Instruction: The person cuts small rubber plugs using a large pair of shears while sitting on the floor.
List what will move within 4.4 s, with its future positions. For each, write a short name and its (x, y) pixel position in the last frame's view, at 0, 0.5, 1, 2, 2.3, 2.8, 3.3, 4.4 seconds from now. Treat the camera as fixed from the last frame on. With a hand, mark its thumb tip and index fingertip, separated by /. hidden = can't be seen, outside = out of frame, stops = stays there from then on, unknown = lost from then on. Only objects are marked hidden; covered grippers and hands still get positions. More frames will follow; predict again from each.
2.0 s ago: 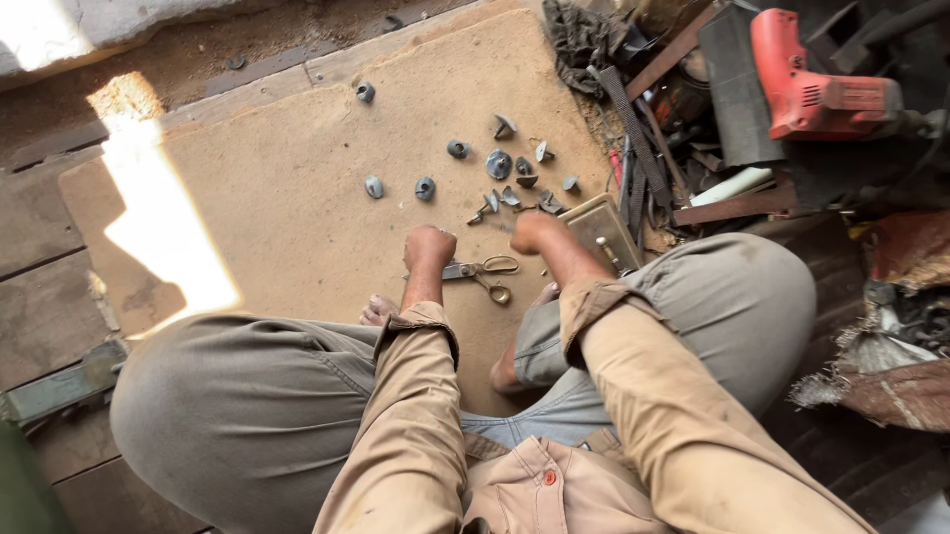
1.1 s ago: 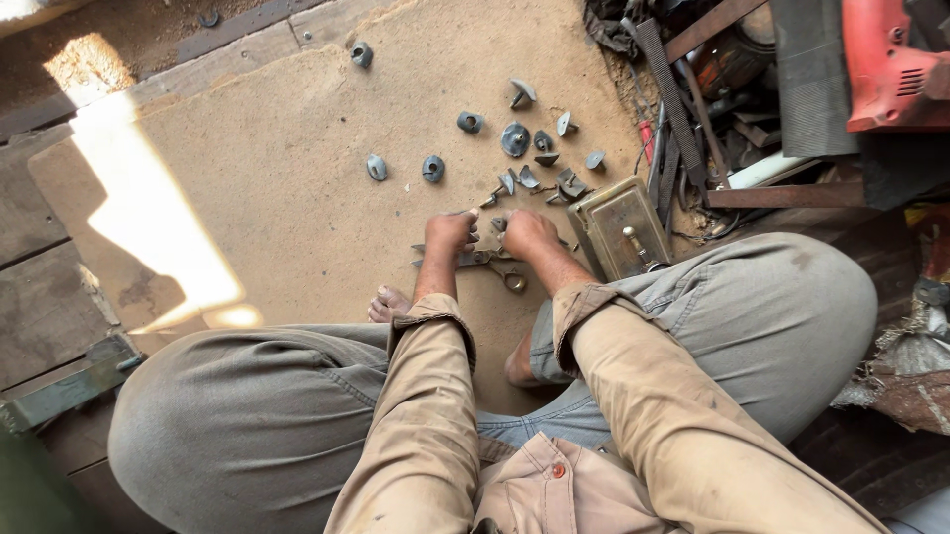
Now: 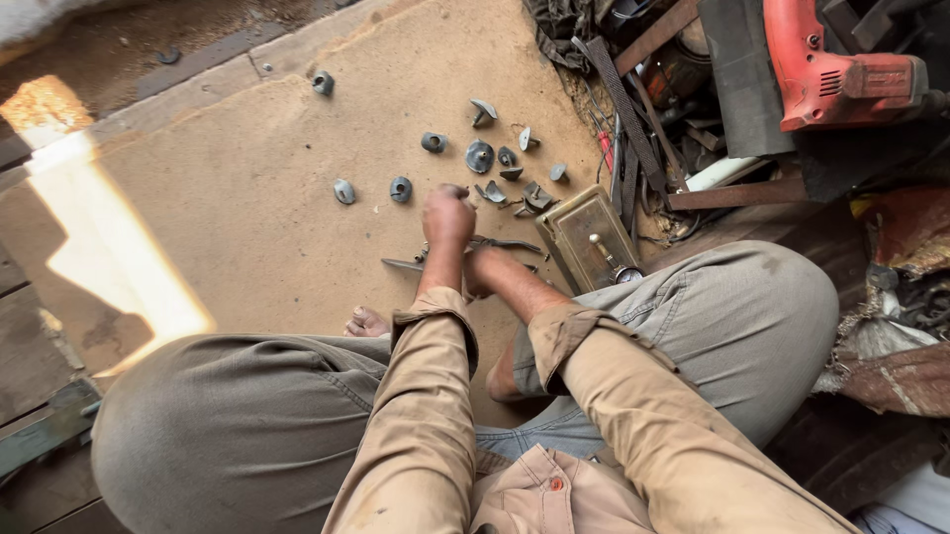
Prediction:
dark grey rubber plug: hidden (420, 176) (423, 172) (431, 163) (431, 151) (431, 151) (439, 148) hidden
left hand: (462, 199)/(465, 192) (412, 174)/(399, 161) (428, 193)/(423, 184) (447, 161)/(444, 150) (456, 156)/(451, 142) (456, 151)/(452, 135) (451, 147)/(453, 134) (455, 144)/(465, 144)
right hand: (461, 293)/(479, 283) (457, 298)/(479, 287) (480, 261)/(456, 248) (455, 148)/(457, 141) (477, 151)/(479, 134) (477, 144)/(473, 131) (485, 143)/(473, 122) (488, 152)/(494, 155)

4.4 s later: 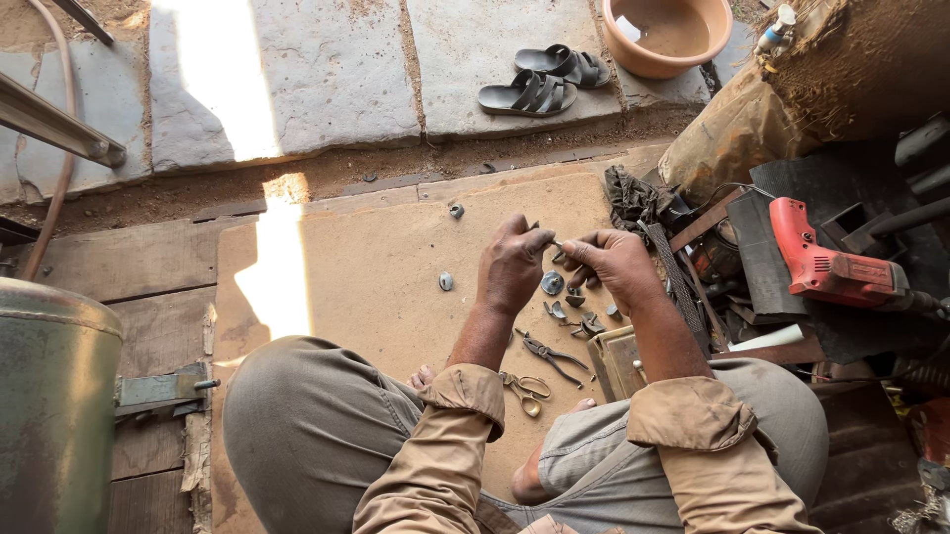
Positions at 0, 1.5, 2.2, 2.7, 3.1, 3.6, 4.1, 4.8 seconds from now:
right hand: (566, 246)/(570, 251) (565, 242)/(554, 239) (589, 213)/(587, 251) (575, 230)/(582, 233) (588, 210)/(588, 244) (579, 233)/(578, 230) (583, 221)/(592, 235) (590, 220)/(588, 233)

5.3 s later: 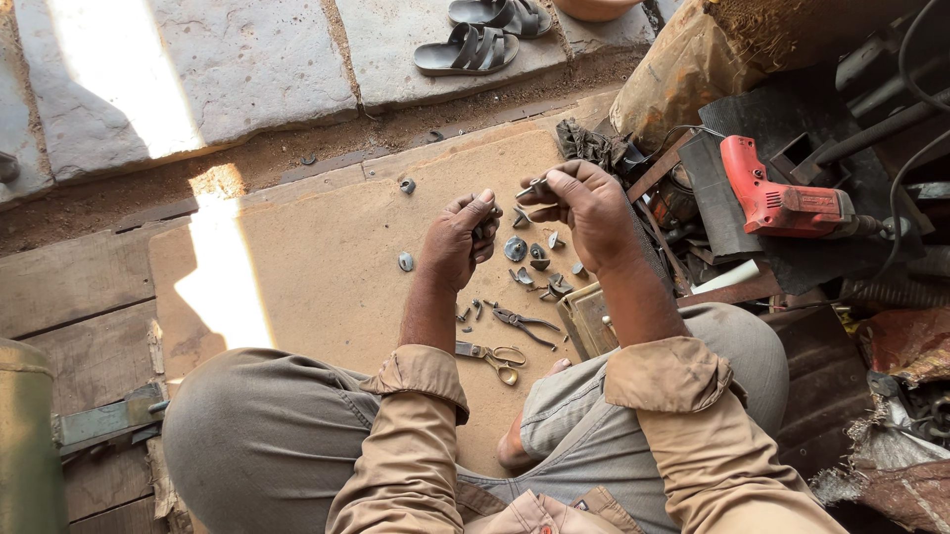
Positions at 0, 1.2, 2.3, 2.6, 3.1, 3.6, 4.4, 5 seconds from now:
large brass-handled shears: (488, 353) (488, 353) (480, 260) (507, 197) (473, 235) (484, 223) (490, 223) (469, 227)
dark grey rubber plug: hidden (456, 209) (455, 184) (442, 150) (436, 159) (471, 186) (475, 190) (450, 204)
left hand: (486, 195)/(493, 213) (471, 210)/(457, 191) (439, 174)/(446, 170) (426, 137)/(432, 137) (422, 155)/(428, 153) (463, 176)/(469, 183) (464, 182)/(469, 191) (447, 192)/(448, 196)
right hand: (558, 175)/(550, 177) (522, 307)/(520, 312) (475, 297)/(471, 285) (497, 269)/(491, 231) (464, 270)/(463, 268) (488, 247)/(471, 267) (476, 254)/(479, 268) (465, 272)/(472, 277)

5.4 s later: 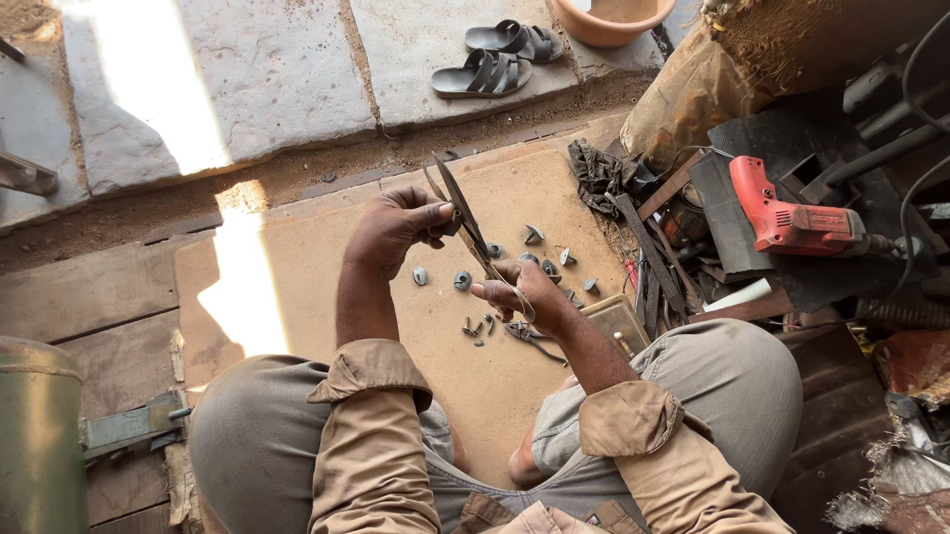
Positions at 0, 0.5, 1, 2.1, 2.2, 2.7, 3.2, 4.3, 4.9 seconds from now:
large brass-handled shears: (475, 240) (491, 223) (484, 241) (480, 238) (477, 237) (485, 240) (480, 241) (491, 234) (483, 233)
dark grey rubber plug: (450, 218) (478, 189) (465, 211) (459, 206) (456, 205) (468, 200) (457, 210) (480, 204) (459, 200)
left hand: (448, 206)/(443, 210) (469, 188)/(485, 205) (458, 208)/(453, 221) (455, 193)/(459, 216) (450, 187)/(456, 211) (464, 193)/(471, 207) (453, 202)/(456, 216) (482, 210)/(481, 202) (465, 203)/(458, 188)
right hand: (474, 290)/(486, 296) (473, 267)/(482, 276) (479, 279)/(483, 288) (472, 283)/(485, 291) (470, 283)/(484, 292) (470, 280)/(481, 282) (476, 289)/(487, 291) (476, 265)/(480, 277) (475, 271)/(491, 283)

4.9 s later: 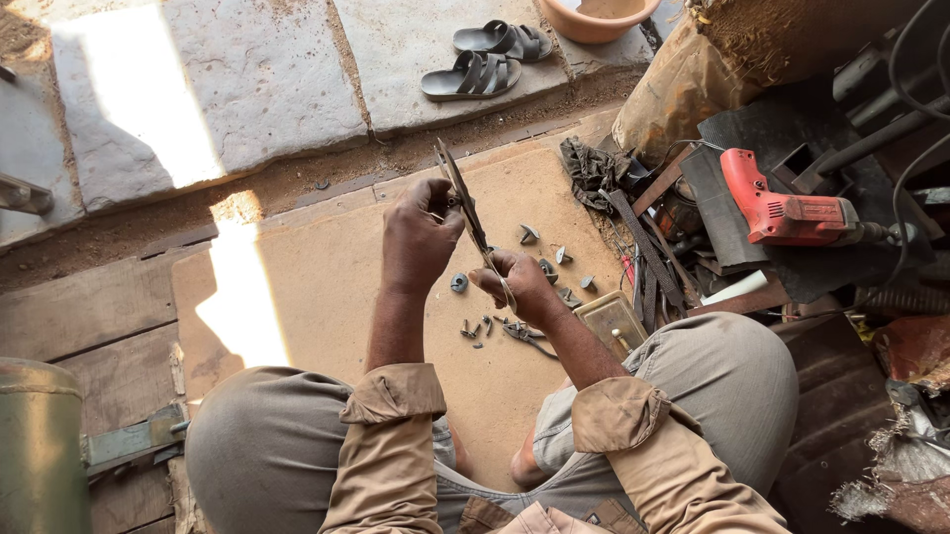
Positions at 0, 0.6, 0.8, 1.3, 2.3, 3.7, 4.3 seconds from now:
large brass-handled shears: (477, 233) (477, 238) (475, 239) (470, 237) (465, 249) (553, 214) (540, 217)
dark grey rubber plug: (451, 200) (459, 216) (453, 212) (442, 204) (430, 216) (416, 286) (416, 286)
dark grey rubber plug: hidden hidden hidden hidden hidden (527, 286) (504, 269)
left hand: (457, 203)/(450, 189) (463, 221)/(461, 218) (454, 215)/(455, 213) (443, 214)/(442, 200) (428, 223)/(427, 215) (524, 313)/(529, 303) (491, 264)/(495, 265)
right hand: (469, 272)/(486, 283) (469, 271)/(473, 285) (461, 276)/(475, 287) (462, 280)/(476, 288) (457, 288)/(473, 293) (536, 228)/(544, 246) (524, 229)/(531, 246)

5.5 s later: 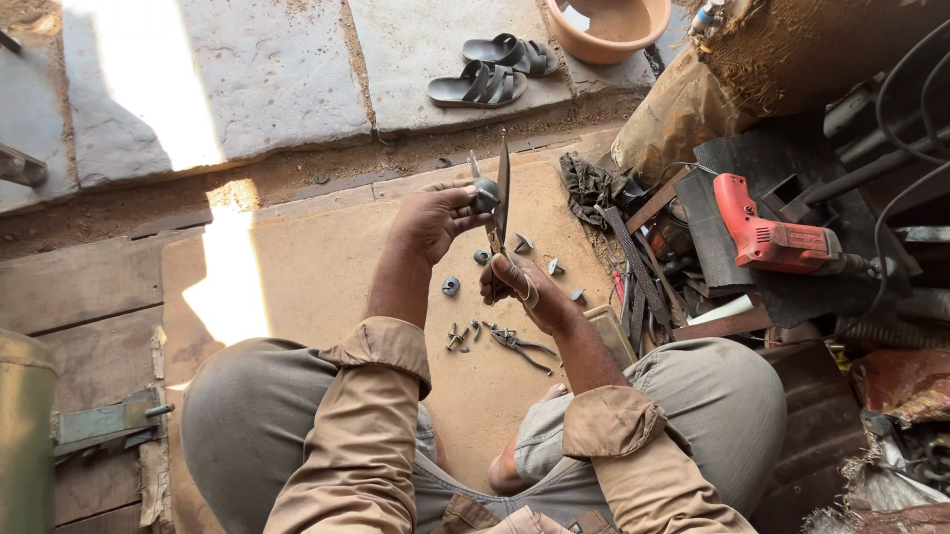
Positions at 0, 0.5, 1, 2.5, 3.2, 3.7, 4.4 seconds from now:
dark grey rubber plug: (484, 194) (492, 202) (480, 197) (489, 206) (475, 202) (483, 214) (491, 195)
left hand: (471, 190)/(477, 185) (476, 196)/(481, 195) (464, 186)/(468, 181) (482, 198)/(487, 208) (469, 196)/(474, 207) (479, 203)/(483, 214) (483, 185)/(489, 201)
right hand: (503, 263)/(488, 282) (511, 254)/(490, 282) (485, 270)/(494, 281) (480, 280)/(483, 282) (489, 283)/(497, 287) (480, 284)/(483, 283) (489, 268)/(492, 272)

